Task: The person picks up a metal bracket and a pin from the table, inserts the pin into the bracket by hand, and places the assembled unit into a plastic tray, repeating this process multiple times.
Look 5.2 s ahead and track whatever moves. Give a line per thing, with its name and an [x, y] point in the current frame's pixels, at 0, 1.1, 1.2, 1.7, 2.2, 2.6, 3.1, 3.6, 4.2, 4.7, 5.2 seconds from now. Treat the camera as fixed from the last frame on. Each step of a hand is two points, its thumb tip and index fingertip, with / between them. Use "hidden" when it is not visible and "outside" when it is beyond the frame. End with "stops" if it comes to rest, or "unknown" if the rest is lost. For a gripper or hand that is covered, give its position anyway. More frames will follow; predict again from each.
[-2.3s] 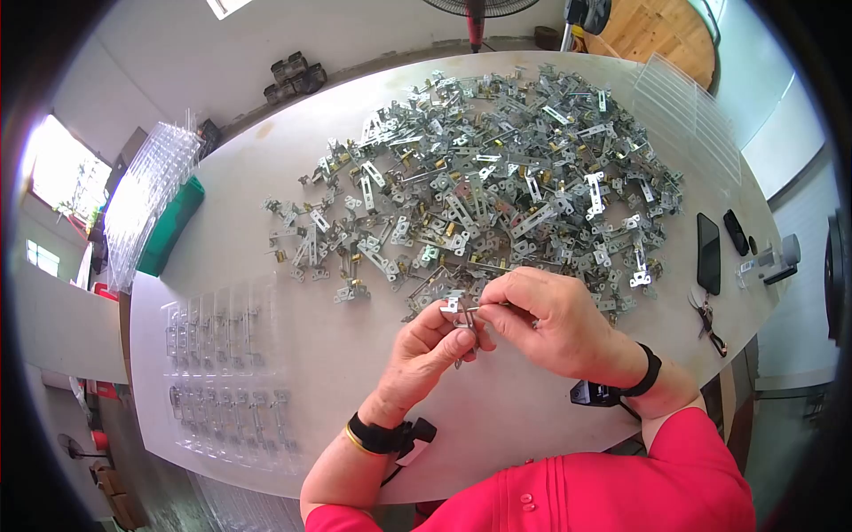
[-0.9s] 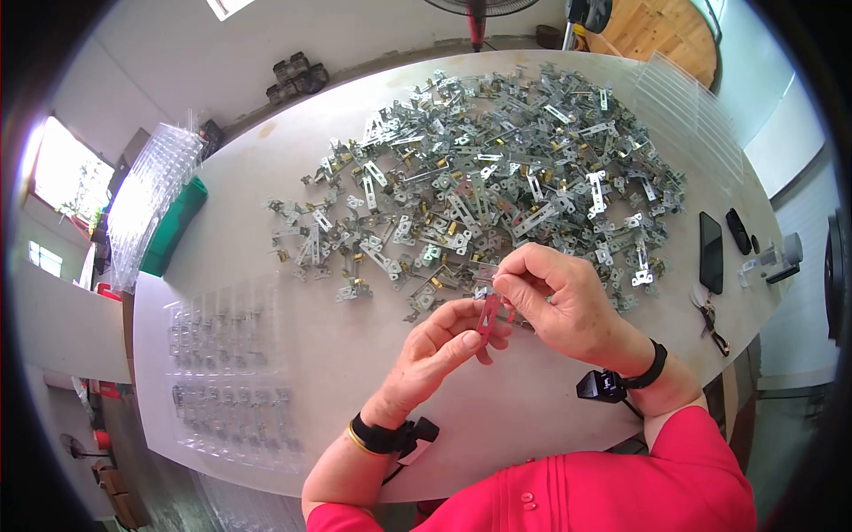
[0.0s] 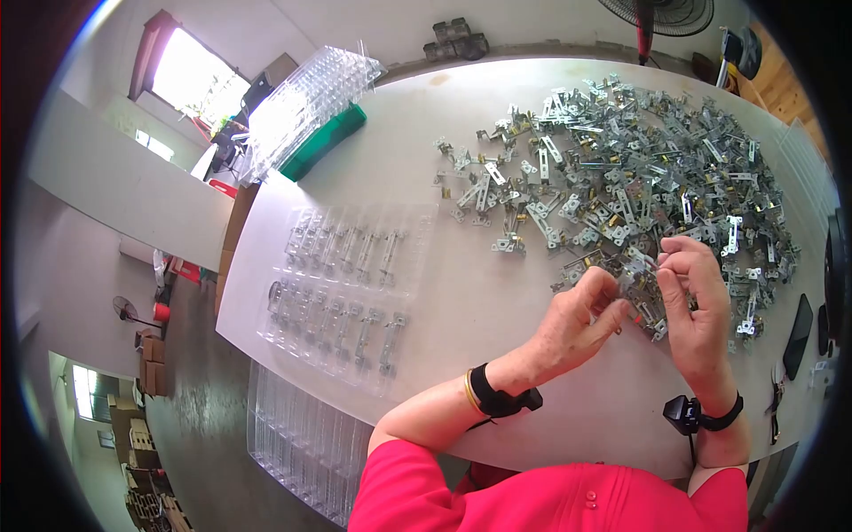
metal bracket: [631, 275] [407, 240] [407, 241] [407, 247] [414, 260] [414, 260] [414, 260] [414, 260] [414, 260] hidden hidden
thin metal pin tool: [658, 270] [554, 396] [554, 395] [553, 396] [554, 393] [554, 390] stops
clear plastic tray: [306, 109] [306, 109] [306, 109] [306, 109] [306, 109] [306, 109] [315, 103] [251, 115] [289, 292] [340, 286] [347, 282]
left hand: [626, 309]/[615, 298] [403, 253]/[392, 255] [405, 253]/[394, 255] [408, 258]/[396, 257] [373, 197]/[367, 203] [311, 143]/[299, 127] [296, 137]/[298, 136] [236, 183]/[231, 180] [325, 358]/[319, 351] [390, 336]/[382, 326] [405, 335]/[391, 325]
right hand: [667, 265]/[668, 264] [568, 394]/[565, 392] [568, 393]/[565, 392] [565, 394]/[566, 393] [565, 393]/[568, 391] [565, 390]/[569, 391] stops

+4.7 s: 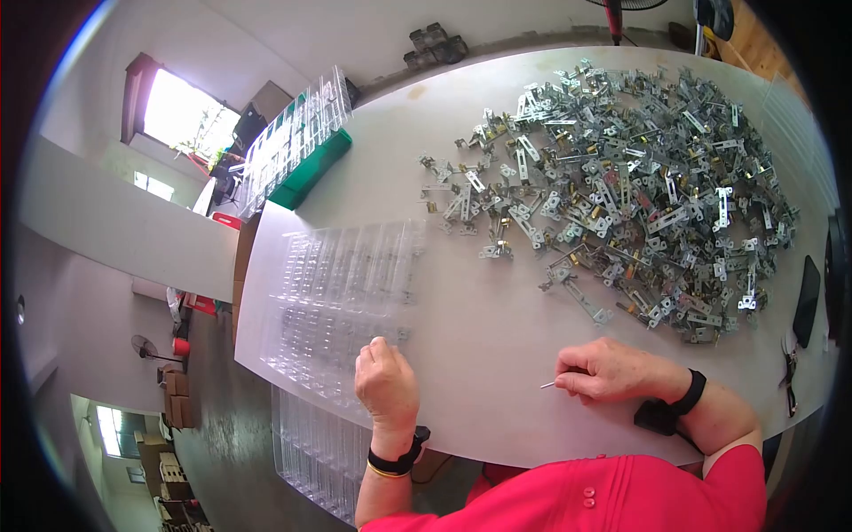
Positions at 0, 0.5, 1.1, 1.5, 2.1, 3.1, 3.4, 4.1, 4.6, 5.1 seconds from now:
metal bracket: [497, 239] [497, 239] [497, 239] [497, 239] [497, 239] [497, 239] [497, 239] [497, 239] [506, 242] [546, 263]
left hand: [391, 350]/[382, 342] [405, 348]/[390, 340] [409, 356]/[393, 357] [407, 358]/[391, 356] [348, 350]/[333, 348] [279, 363]/[284, 359] [278, 363]/[282, 360] [500, 280]/[499, 247] [511, 258]/[514, 237] [516, 235]/[522, 231]

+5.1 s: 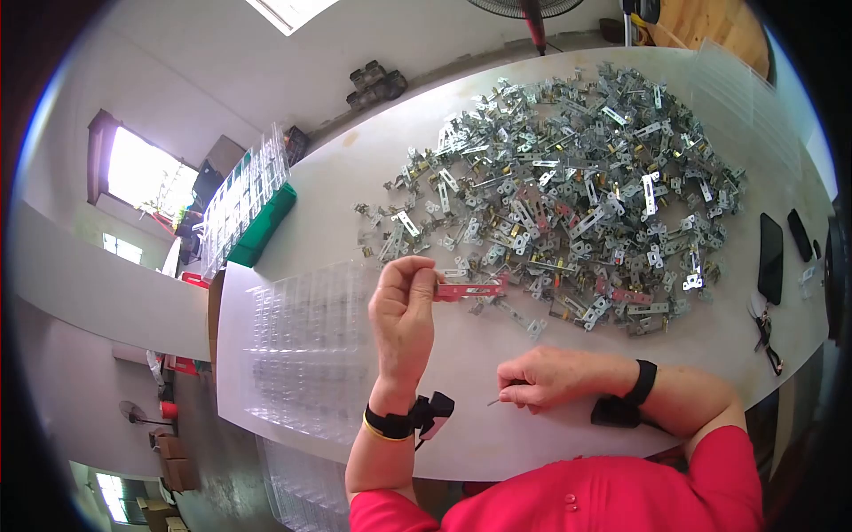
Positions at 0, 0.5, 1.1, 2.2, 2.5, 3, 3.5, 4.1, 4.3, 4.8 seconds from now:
thin metal pin tool: [495, 400] [542, 260] [533, 277] [533, 301] [536, 304] [536, 311] [548, 295] [541, 305] stops
metal bracket: [466, 289] [495, 288] [519, 298] [519, 317] [520, 314] [527, 320] [519, 307] stops
left hand: [425, 270]/[431, 265] [465, 278]/[472, 270] [490, 297]/[487, 276] [503, 296]/[519, 320] [509, 300]/[519, 320] [534, 320]/[531, 327] [506, 301]/[518, 323] stops
right hand: [506, 397]/[514, 397] [546, 270]/[549, 268] [545, 278]/[544, 283] [544, 308]/[548, 311] [546, 312]/[550, 299] [545, 318]/[545, 314] [559, 303]/[560, 303] [551, 314]/[554, 315] [552, 314]/[556, 313] [549, 313]/[548, 306]

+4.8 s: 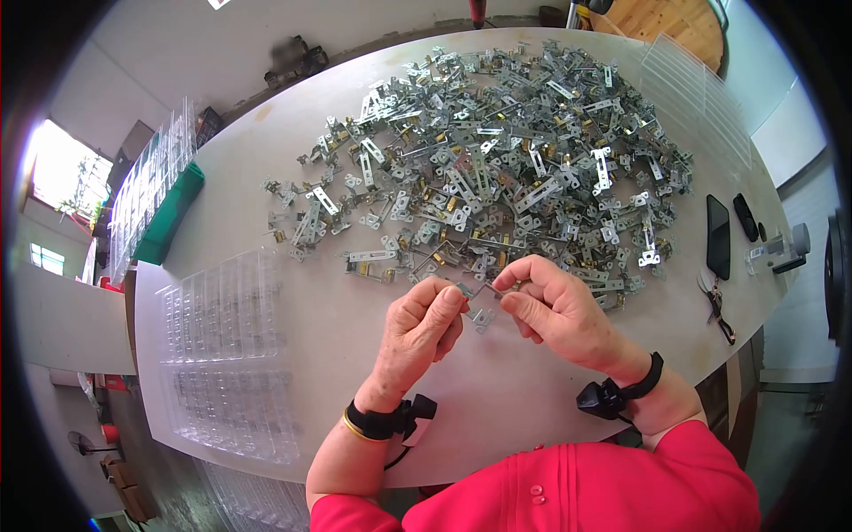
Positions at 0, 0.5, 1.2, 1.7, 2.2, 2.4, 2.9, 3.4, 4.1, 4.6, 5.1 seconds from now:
thin metal pin tool: [495, 290] [496, 293] [496, 312] [522, 268] [510, 275] [497, 298] [492, 301] [492, 304] [498, 286] [496, 291] [502, 293]
metal bracket: [463, 295] [494, 321] [474, 328] [477, 286] [455, 308] [462, 315] [465, 301] [464, 313] [454, 303] [457, 309] [479, 312]
left hand: [452, 288]/[463, 310] [482, 309]/[482, 329] [470, 297]/[481, 327] [449, 301]/[457, 252] [438, 288]/[463, 272] [458, 297]/[478, 286] [468, 297]/[479, 284] [485, 311]/[486, 296] [450, 288]/[469, 283] [460, 296]/[476, 286] [482, 312]/[490, 302]
right hand: [506, 298]/[502, 289] [510, 292]/[500, 308] [509, 327]/[510, 320] [537, 267]/[526, 266] [520, 281]/[515, 285] [510, 308]/[510, 309] [508, 310]/[508, 297] [504, 311]/[500, 304] [512, 298]/[510, 299] [512, 303]/[513, 302] [517, 293]/[505, 291]

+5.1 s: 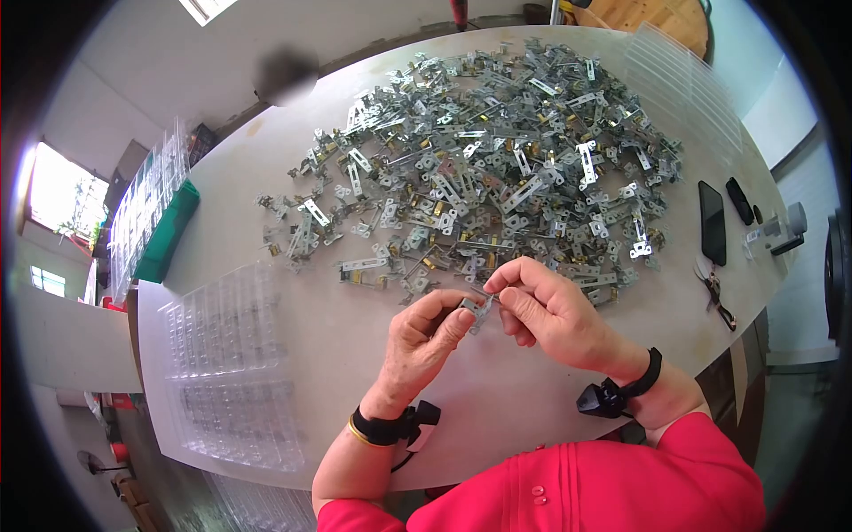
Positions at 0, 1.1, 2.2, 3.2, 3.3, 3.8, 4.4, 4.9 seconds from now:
thin metal pin tool: [490, 294] [497, 278] [502, 267] [482, 295] [483, 292] [486, 298] [501, 270] [495, 272]
metal bracket: [469, 314] [467, 307] [457, 273] [462, 295] [464, 297] [474, 298] [475, 299] [498, 303]
left hand: [471, 313]/[479, 303] [474, 312]/[471, 301] [444, 297]/[456, 273] [455, 310]/[459, 289] [459, 313]/[462, 290] [471, 319]/[466, 287] [462, 322]/[470, 298] [485, 334]/[491, 299]
right hand: [504, 293]/[493, 292] [505, 289]/[503, 286] [515, 271]/[506, 269] [499, 301]/[500, 296] [500, 299]/[501, 294] [498, 310]/[503, 306] [513, 276]/[508, 273] [511, 278]/[503, 278]

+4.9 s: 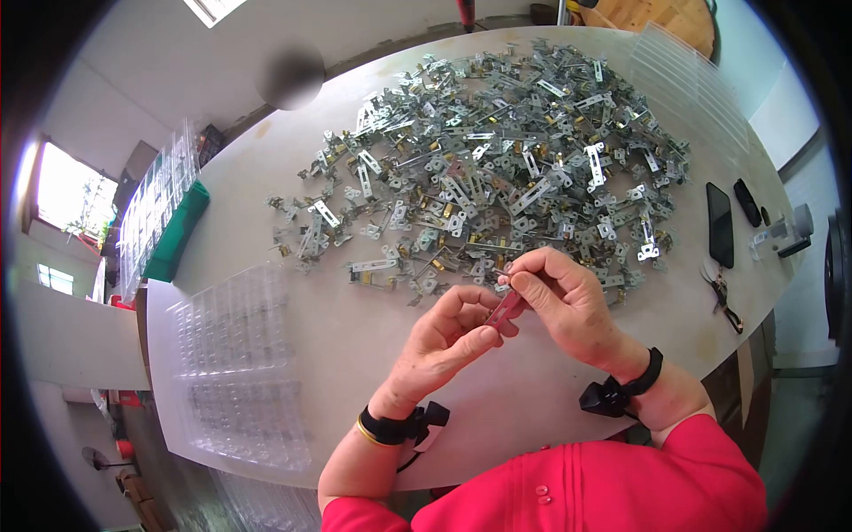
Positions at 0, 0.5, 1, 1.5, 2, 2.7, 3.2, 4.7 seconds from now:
thin metal pin tool: [503, 274] [508, 271] [490, 305] [471, 399] [469, 394] [468, 394] [462, 401] [473, 403]
metal bracket: [506, 305] [491, 305] [399, 286] [171, 356] [178, 406] [188, 404] hidden hidden
metal bracket: [374, 270] [374, 270] [374, 270] [374, 270] [374, 270] [374, 270] [374, 270] [394, 279]
left hand: [493, 335]/[499, 301] [497, 317]/[487, 296] [400, 302]/[386, 288] [170, 358]/[169, 356] [175, 406]/[174, 406] [185, 403]/[182, 403] [171, 366]/[168, 362] [397, 296]/[396, 289]
right hand: [519, 280]/[512, 279] [525, 269]/[515, 269] [509, 301]/[503, 303] [481, 392]/[480, 393] [478, 390]/[478, 392] [476, 390]/[478, 391] [475, 392]/[474, 391] [486, 397]/[484, 396]

